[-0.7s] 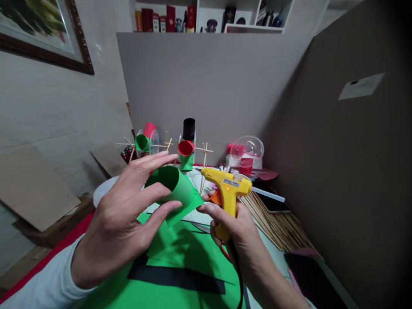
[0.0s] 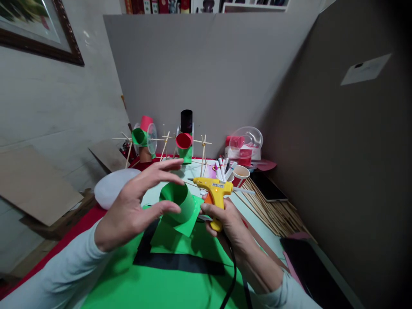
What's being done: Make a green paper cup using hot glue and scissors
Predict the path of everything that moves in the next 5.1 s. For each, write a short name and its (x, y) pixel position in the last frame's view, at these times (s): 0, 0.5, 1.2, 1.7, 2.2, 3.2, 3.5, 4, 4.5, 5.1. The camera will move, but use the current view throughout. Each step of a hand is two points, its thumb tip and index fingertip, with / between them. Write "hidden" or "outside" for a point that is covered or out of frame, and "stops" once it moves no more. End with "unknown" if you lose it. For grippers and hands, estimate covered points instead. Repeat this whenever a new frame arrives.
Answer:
green paper cup with square base: (180, 206) (181, 205) (177, 224) (174, 235) (152, 190) (151, 196) (158, 201) (172, 213) (187, 218) (192, 226)
yellow hot glue gun: (216, 192) (211, 198) (202, 202) (206, 201) (210, 202) (201, 209) (202, 213) (195, 210) stops
left hand: (180, 202)/(182, 184) (163, 233)/(166, 182) (178, 244)/(164, 191) (171, 249)/(158, 200) (155, 195)/(158, 180) (158, 207)/(154, 188) (163, 210)/(161, 190) (179, 226)/(174, 203) (163, 207)/(170, 207) (169, 230)/(172, 230)
right hand: (201, 204)/(205, 200) (197, 209)/(203, 204) (190, 214)/(193, 212) (195, 205)/(196, 204) (203, 202)/(201, 199) (199, 204)/(192, 210) (205, 214)/(206, 218) (184, 230)/(177, 230) (194, 230)/(194, 233) (198, 232)/(199, 240)

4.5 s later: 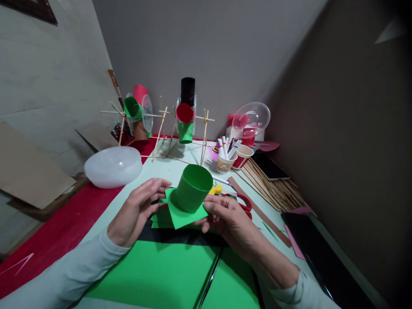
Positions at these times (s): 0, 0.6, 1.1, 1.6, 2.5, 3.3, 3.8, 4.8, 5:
green paper cup with square base: (192, 192) (198, 200) (204, 208) (207, 212) (198, 217) (194, 217) (190, 216) (179, 189) (177, 189)
left hand: (164, 181)/(172, 182) (173, 203)/(175, 204) (178, 217)/(178, 225) (182, 225)/(178, 237) (173, 206)/(171, 219) (174, 209)/(168, 221) (176, 197)/(168, 205) (175, 202)/(177, 173) (171, 197)/(178, 173)
right hand: (201, 204)/(199, 207) (204, 206)/(206, 214) (206, 202)/(201, 214) (205, 201)/(197, 203) (222, 191)/(210, 178) (206, 208)/(199, 185) (205, 199)/(196, 198) (199, 179)/(206, 184) (197, 184)/(205, 186)

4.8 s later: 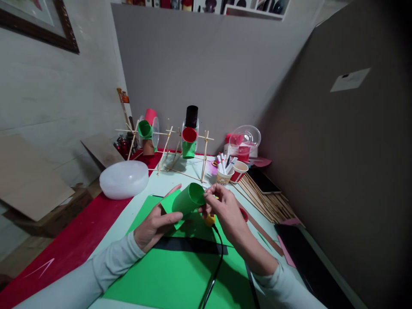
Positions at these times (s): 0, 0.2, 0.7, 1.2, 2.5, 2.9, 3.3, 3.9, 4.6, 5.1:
green paper cup with square base: (185, 201) (184, 201) (173, 216) (169, 211) (156, 215) (161, 224) (173, 232) (190, 204) (180, 214) (179, 214)
red-handled scissors: (243, 215) (243, 215) (243, 215) (243, 215) (254, 202) (216, 191) (198, 203) (221, 195) (214, 211) (214, 214)
left hand: (183, 212)/(183, 187) (180, 207)/(184, 186) (174, 193)/(187, 197) (172, 198)/(182, 203) (159, 190)/(179, 202) (163, 193)/(183, 206) (175, 199)/(193, 233) (172, 208)/(169, 183) (183, 229)/(176, 198) (184, 222)/(174, 199)
right hand: (203, 192)/(208, 196) (202, 196)/(208, 198) (197, 215)/(198, 214) (273, 200)/(270, 202) (261, 207)/(256, 190) (206, 199)/(212, 189) (186, 210)/(194, 198) (208, 196)/(218, 193) (200, 206)/(208, 202) (196, 210)/(206, 202)

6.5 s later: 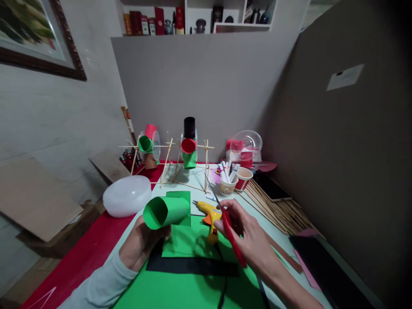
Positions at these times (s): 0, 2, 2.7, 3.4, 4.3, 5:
green paper cup with square base: (169, 210) (167, 219) (161, 217) hidden (170, 222) (169, 222)
red-handled scissors: (227, 225) (217, 245) (218, 244) (219, 246) stops
left hand: (163, 212)/(169, 219) (159, 217)/(166, 214) (151, 214)/(161, 216) unknown
right hand: (214, 220)/(220, 213) (203, 239)/(212, 252) (202, 246)/(210, 245) (203, 244)/(210, 246) (202, 241)/(209, 248) (206, 243)/(212, 249)

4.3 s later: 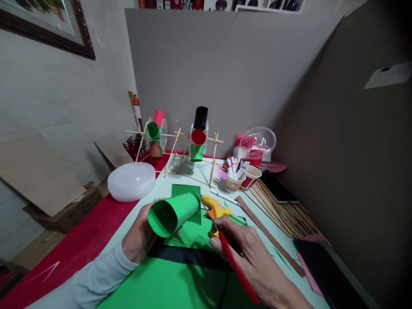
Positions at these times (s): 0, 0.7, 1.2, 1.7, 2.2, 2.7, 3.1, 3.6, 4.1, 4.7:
green paper cup with square base: (176, 212) (175, 212) (174, 213) (173, 214) (172, 215) (172, 215) (174, 217) (175, 218) stops
right hand: (210, 236)/(216, 243) (213, 238)/(218, 245) (212, 238)/(217, 248) (213, 244)/(216, 245) (210, 242)/(219, 252) (212, 243)/(213, 242) (212, 242)/(212, 239) (211, 243)/(217, 248) (210, 246)/(216, 245) (210, 245)/(222, 251)

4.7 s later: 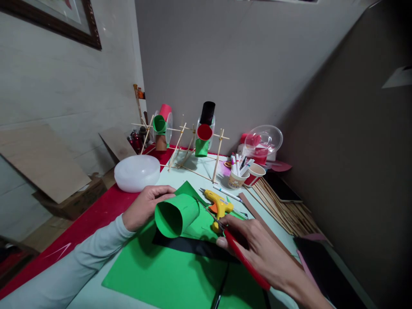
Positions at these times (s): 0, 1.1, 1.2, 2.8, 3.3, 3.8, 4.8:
green paper cup with square base: (178, 212) (176, 215) (175, 215) hidden hidden (178, 212) (183, 203)
right hand: (214, 236)/(224, 242) (212, 239)/(220, 241) (214, 241)/(219, 240) (213, 237)/(216, 237) (214, 236)/(216, 236) (216, 237)/(226, 247) (217, 231)/(224, 239)

